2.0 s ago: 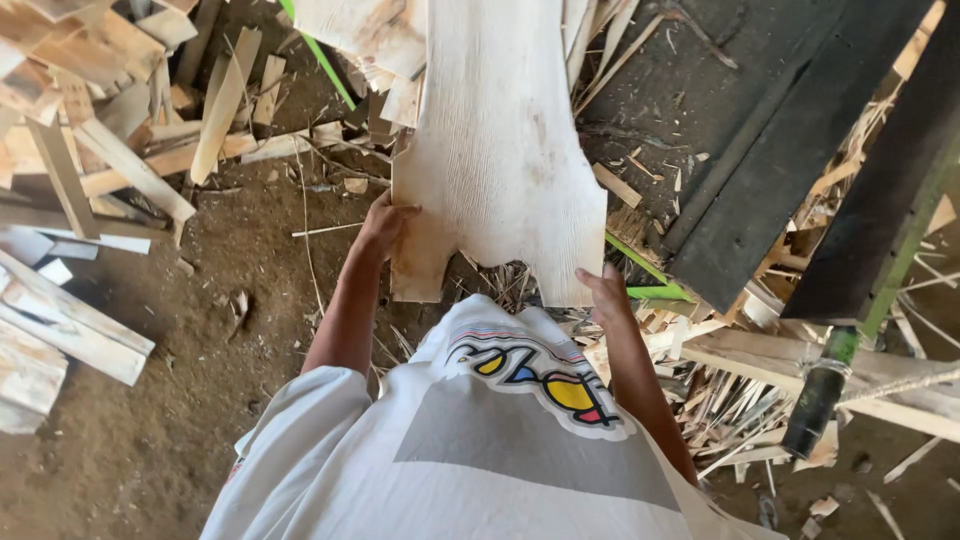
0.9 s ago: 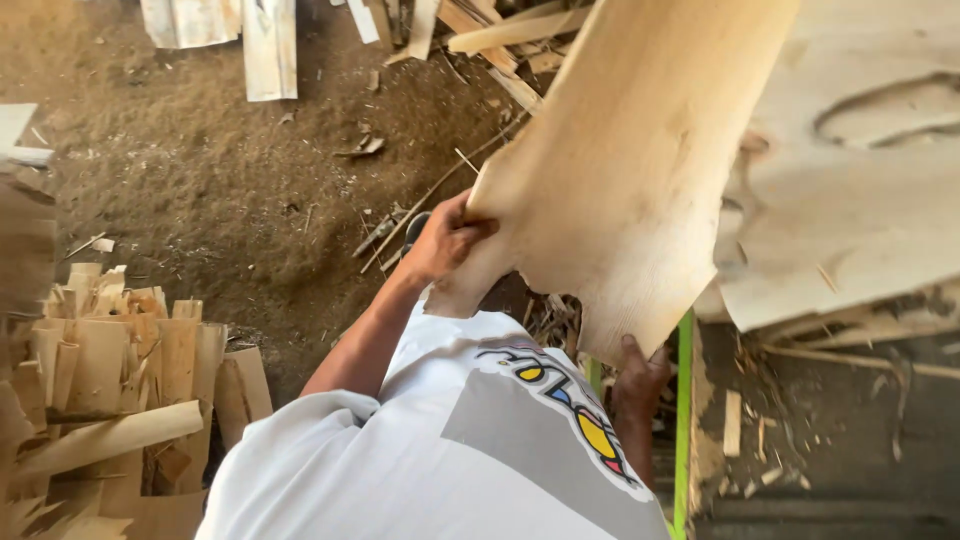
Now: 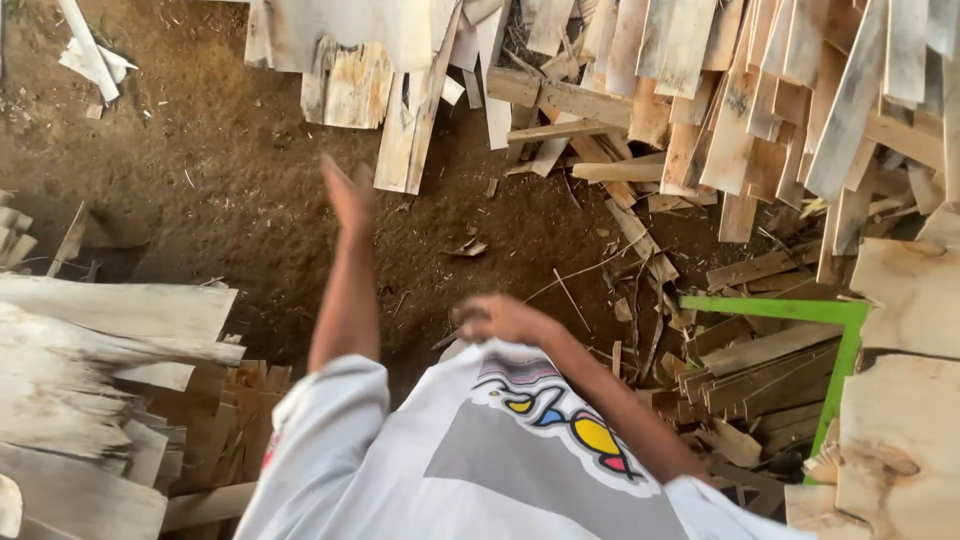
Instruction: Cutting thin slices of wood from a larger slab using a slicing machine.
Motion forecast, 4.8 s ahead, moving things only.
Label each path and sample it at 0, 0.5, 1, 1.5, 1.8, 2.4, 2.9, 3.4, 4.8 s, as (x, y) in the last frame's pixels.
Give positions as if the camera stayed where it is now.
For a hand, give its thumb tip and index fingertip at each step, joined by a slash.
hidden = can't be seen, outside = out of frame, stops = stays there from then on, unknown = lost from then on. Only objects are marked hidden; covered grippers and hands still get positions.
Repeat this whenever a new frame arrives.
long narrow veneer piece: (909, 295) (909, 295) (909, 295) (909, 295) (909, 295) outside outside (954, 260) (939, 337)
wide veneer sheet with oval hole: (903, 447) (903, 447) (903, 447) (903, 447) (903, 447) (903, 447) (887, 439) (919, 438) (850, 506)
left hand: (362, 164)/(320, 151) (514, 296)/(510, 275) (621, 290)/(631, 269) (779, 336)/(799, 308) (810, 273)/(850, 225) (847, 214)/(837, 202) (856, 236)/(862, 241) (804, 238)/(797, 237) (800, 278)/(792, 267)
right hand: (465, 332)/(456, 319) (576, 315)/(571, 296) (633, 332)/(631, 321) (722, 388)/(719, 382) (777, 435)/(795, 445) (813, 466)/(861, 500) (818, 530)/outside outside outside

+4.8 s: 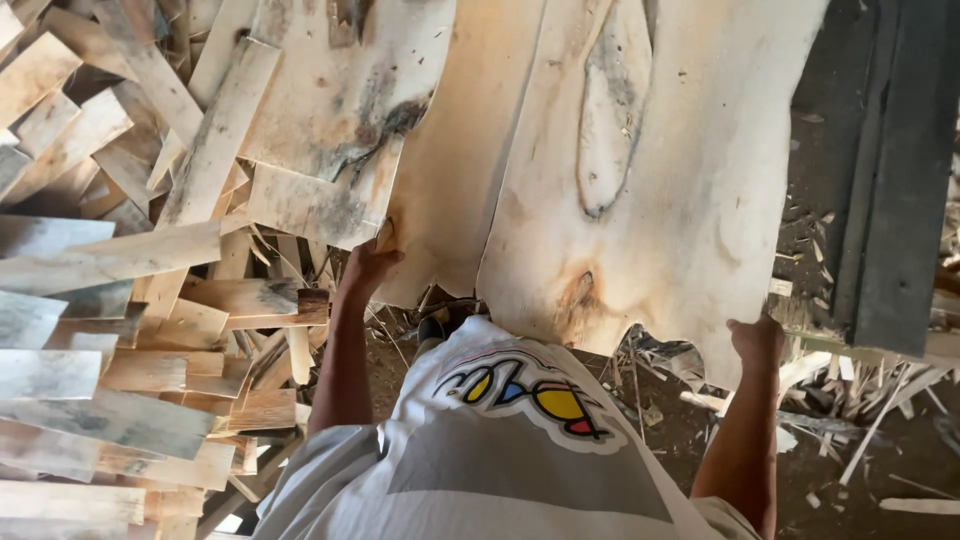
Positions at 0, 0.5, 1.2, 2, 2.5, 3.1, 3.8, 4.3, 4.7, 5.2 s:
long narrow veneer piece: (462, 150) (450, 143) (410, 126) (451, 149) (521, 181) (702, 186) (706, 215) (746, 224) (789, 200) (806, 163)
wide veneer sheet with oval hole: (648, 187) (636, 187) (646, 188) (589, 174) stops
left hand: (401, 256)/(394, 251) (395, 247)/(388, 250) (323, 220)/(321, 215) (384, 277)/(382, 237) (508, 343)/(507, 328) (641, 383)/(638, 382) (677, 418)/(674, 399) (706, 375)/(702, 355) (754, 347)/(745, 326) (793, 286)/(775, 273)
right hand: (728, 322)/(747, 320) (733, 298)/(791, 283) (517, 248)/(553, 200) (527, 250)/(558, 203) (573, 270)/(572, 245) (734, 307)/(734, 278) (759, 343)/(759, 317) (814, 339)/(815, 326) outside outside

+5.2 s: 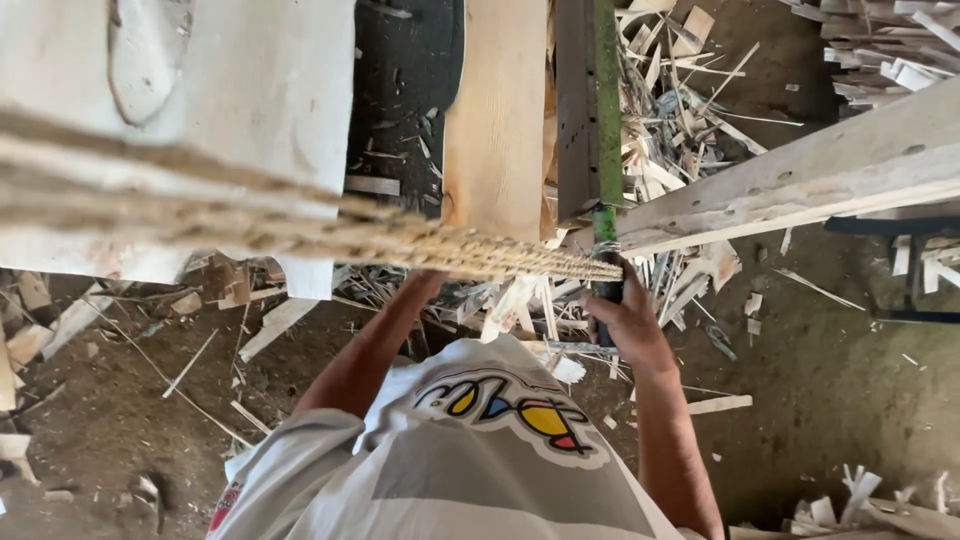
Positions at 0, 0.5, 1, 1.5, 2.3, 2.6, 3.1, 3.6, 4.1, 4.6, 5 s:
long narrow veneer piece: (498, 127) (502, 155) (503, 164) (493, 159) (484, 119) (501, 96) (495, 158) (516, 176) (525, 187) (539, 177) (530, 182)
green cutter blade lever with black handle: (597, 127) (583, 139) (590, 143) (578, 156) (644, 138) (665, 136) (651, 156) (651, 157) (607, 174) (589, 167) (561, 169)
left hand: (470, 251)/(461, 239) (478, 244)/(469, 229) (482, 245)/(476, 232) (467, 253)/(460, 240) (524, 223)/(496, 183) (505, 184)/(504, 162) (461, 238)/(458, 218) (480, 301)/(462, 265) (495, 280)/(491, 268) (514, 250)/(498, 220) (516, 251)/(494, 215)
right hand: (585, 301)/(599, 255) (576, 300)/(587, 281) (595, 311)/(610, 280) (565, 311)/(580, 292) (578, 314)/(591, 291) (580, 319)/(592, 295) (585, 320)/(598, 295) (606, 312)/(610, 290) (601, 316)/(608, 292) (598, 308)/(602, 283) (581, 312)/(586, 291)

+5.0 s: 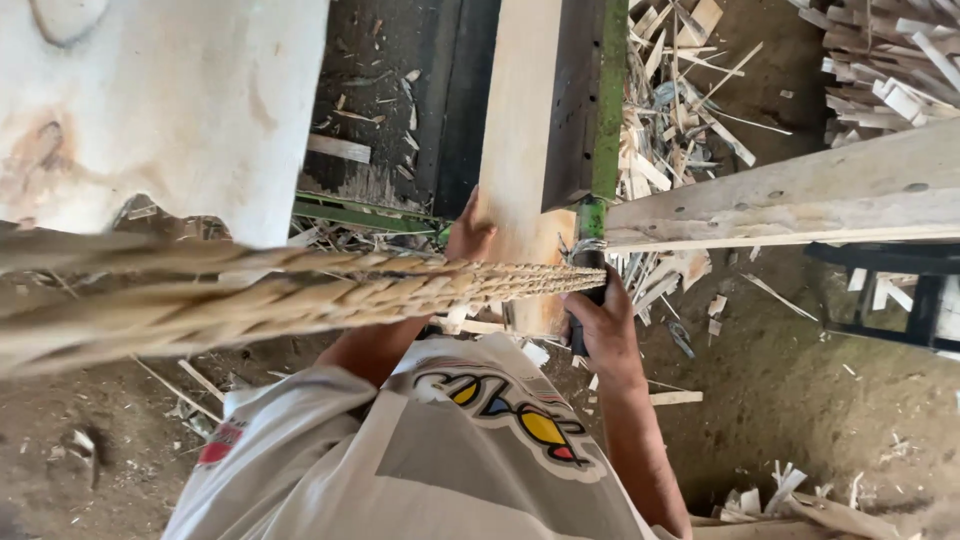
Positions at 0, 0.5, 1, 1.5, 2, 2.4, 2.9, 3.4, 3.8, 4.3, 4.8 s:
long narrow veneer piece: (518, 158) (512, 163) (512, 165) (507, 169) (472, 170) (481, 152) (479, 161) (480, 160) (487, 168) (494, 155) (492, 165)
green cutter blade lever with black handle: (597, 127) (585, 128) (582, 127) (571, 127) (521, 135) (519, 133) (522, 144) (522, 153) (532, 163) (542, 158) (540, 170)
left hand: (495, 228)/(477, 187) (485, 242)/(466, 199) (489, 236)/(470, 194) (483, 232)/(464, 190) (464, 228)/(446, 186) (469, 220)/(455, 180) (467, 225)/(449, 183) (468, 227)/(450, 181) (474, 225)/(465, 171) (484, 180)/(474, 129) (480, 178)/(477, 122)
right hand: (563, 295)/(569, 274) (560, 300)/(566, 287) (560, 299)/(564, 288) (545, 304)/(557, 285) (513, 298)/(520, 277) (504, 287)/(521, 265) (500, 293)/(520, 276) (496, 299)/(517, 280) (513, 304)/(531, 280) (521, 300)/(536, 275) (516, 289)/(535, 276)

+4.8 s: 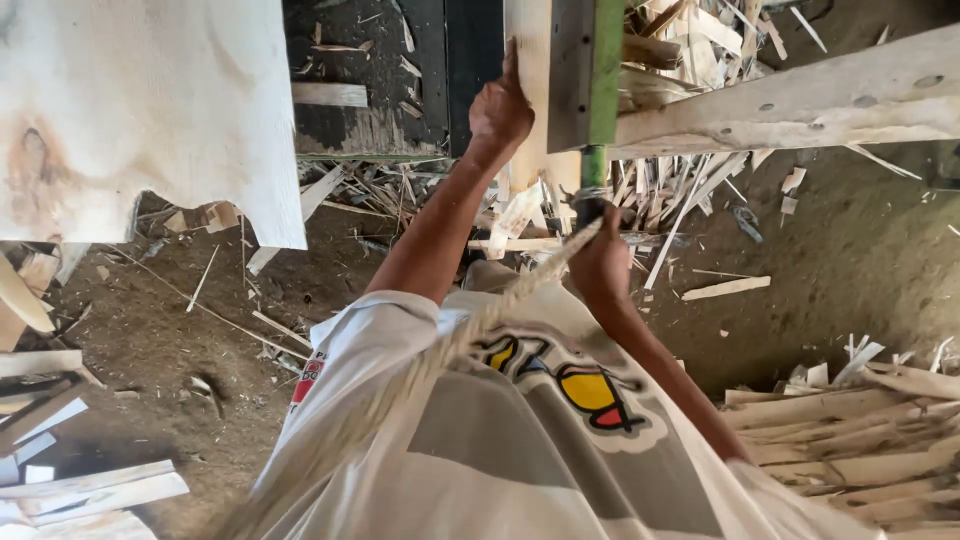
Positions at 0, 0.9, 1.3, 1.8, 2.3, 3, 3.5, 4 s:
long narrow veneer piece: (530, 83) (442, 53) (301, 72) (267, 92) (224, 133) (171, 154) (179, 40) (207, 38)
green cutter blade lever with black handle: (595, 90) (607, 66) (586, 62) (485, 94) (485, 94) (485, 94) (525, 136) (536, 118)
left hand: (518, 102)/(505, 31) (430, 147)/(419, 115) (361, 196)/(350, 156) (268, 217)/(260, 171) (87, 328)/(126, 294) (168, 156)/(158, 146) (125, 44)/(80, 33) (145, 42)/(114, 41)
right hand: (578, 230)/(598, 211) (568, 244)/(586, 222) (569, 235)/(589, 211) (517, 267)/(530, 257) (302, 146)/(306, 132) (305, 167)/(299, 167) (516, 261)/(542, 211) (520, 249)/(551, 213)

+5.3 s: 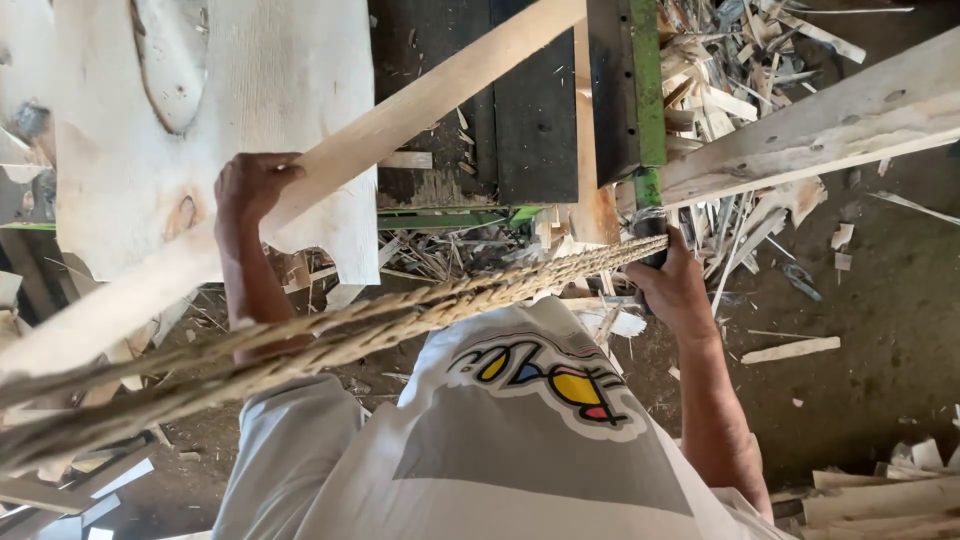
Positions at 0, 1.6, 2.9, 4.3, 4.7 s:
long narrow veneer piece: (322, 168) hidden (208, 242) hidden hidden
green cutter blade lever with black handle: (638, 105) (615, 66) (519, 73) stops
thin orange-brown veneer offcut: (586, 143) (586, 143) (586, 143) (586, 143) (532, 137)
right hand: (632, 264)/(647, 233) (621, 241)/(639, 222) (416, 291)/(412, 282) (520, 268)/(518, 251) (532, 240)/(536, 209)

